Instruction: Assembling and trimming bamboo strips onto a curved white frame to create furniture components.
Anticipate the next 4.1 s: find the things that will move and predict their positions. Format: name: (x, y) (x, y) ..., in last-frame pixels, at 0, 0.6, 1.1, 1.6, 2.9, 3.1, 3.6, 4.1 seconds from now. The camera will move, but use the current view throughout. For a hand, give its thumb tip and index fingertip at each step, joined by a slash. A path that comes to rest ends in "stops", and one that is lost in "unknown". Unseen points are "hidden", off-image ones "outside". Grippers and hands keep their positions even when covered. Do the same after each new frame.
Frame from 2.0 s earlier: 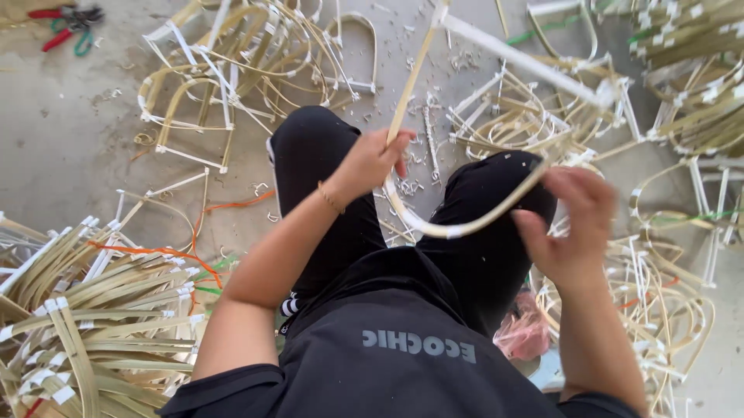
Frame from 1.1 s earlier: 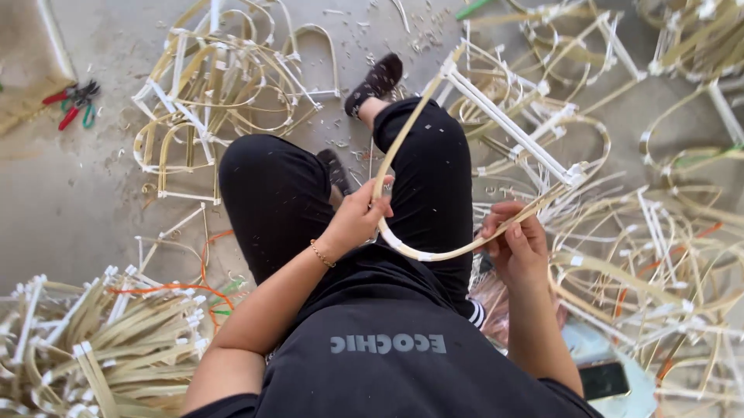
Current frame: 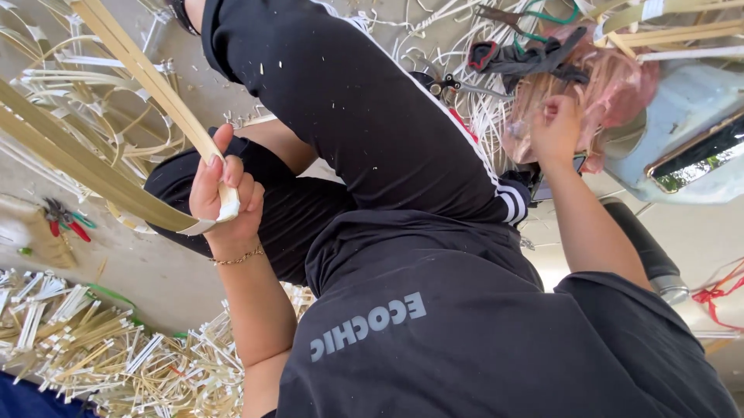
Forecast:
curved bamboo frame with white crossbars: (122, 122) (167, 101) (231, 104) (239, 93) (333, 146) (328, 158) (337, 175) (270, 214)
pruning shears with red and grey handles: (450, 88) (441, 85) (429, 80) (435, 87) (425, 169) stops
left hand: (210, 163)/(224, 130) (230, 164)/(241, 133) (225, 158)/(241, 138) (212, 166)/(227, 141) (293, 164)/(329, 163) (299, 177)/(333, 175) (288, 182)/(325, 177) (285, 134)/(299, 94)
right hand: (537, 111)/(549, 102) (483, 88)/(494, 76) (463, 66)/(457, 35) (447, 140)/(473, 64) (319, 104)/outside (300, 54)/(270, 3) (268, 73)/(262, 28) (302, 158)/(264, 100)

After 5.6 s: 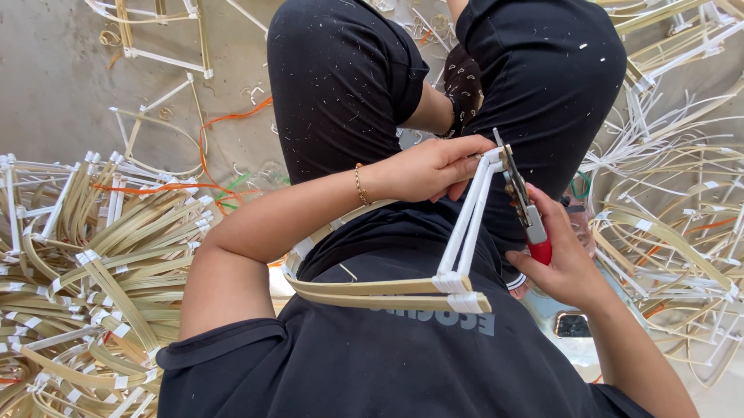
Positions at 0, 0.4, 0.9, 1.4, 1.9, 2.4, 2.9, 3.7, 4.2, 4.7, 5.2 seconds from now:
curved bamboo frame with white crossbars: (401, 238) (403, 234) (392, 214) (415, 184) (400, 213) (393, 188) (384, 199) (378, 199) (394, 173) (451, 224) (441, 227)
pruning shears with red and grey handles: (524, 206) (517, 190) (526, 166) (576, 105) (560, 185) (508, 210) stops
left hand: (481, 164)/(502, 157) (477, 156)/(496, 147) (471, 121)/(497, 107) (386, 130)/(410, 92) (462, 145)/(463, 160) (437, 184)/(475, 159) (447, 250)/(461, 227) (453, 259)/(444, 242) (433, 117)/(453, 78) (484, 106)/(507, 109) (484, 114)/(498, 119)
right hand: (512, 258)/(529, 186) (506, 230)/(522, 179) (513, 201)/(533, 169) (508, 163)/(530, 113) (537, 240)/(545, 186) (528, 207)/(514, 198) (496, 236)/(488, 257) (466, 257)/(471, 277) (532, 169)/(510, 182) (480, 80)/(524, 34) (479, 80)/(523, 59)

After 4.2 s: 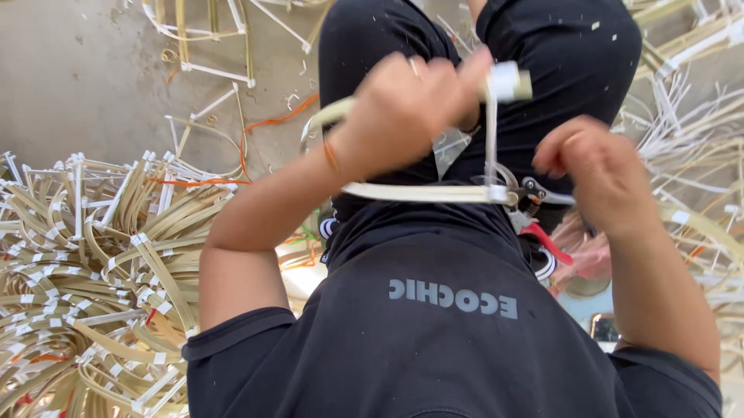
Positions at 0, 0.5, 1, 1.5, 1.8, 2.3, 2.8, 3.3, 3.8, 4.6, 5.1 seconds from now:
curved bamboo frame with white crossbars: (418, 151) (475, 200) (464, 205) (436, 189) (434, 187) (430, 194) (408, 184) (417, 218) (432, 233) (440, 216) (363, 90)
pruning shears with red and grey handles: (529, 209) (529, 209) (529, 209) (529, 209) (529, 209) (529, 209) (529, 209) (580, 192) (552, 182) (547, 182) (652, 153)
left hand: (459, 95)/(479, 54) (510, 80)/(533, 83) (510, 89)/(525, 94) (501, 95)/(525, 87) (507, 91)/(534, 77) (506, 95)/(525, 98) (474, 80)/(500, 80) (494, 114)/(520, 99) (513, 133)/(530, 138) (516, 142)/(533, 147) (425, 32)/(448, 14)
right hand: (560, 147)/(538, 163) (506, 52)/(552, 3) (505, 54)/(551, 31) (521, 54)/(564, 32) (528, 53)/outside (526, 79)/(542, 37) (516, 193)/(572, 111) (564, 235)/(560, 213) (533, 241)/(558, 159) (525, 228)/(546, 161) (584, 187)/(588, 168)

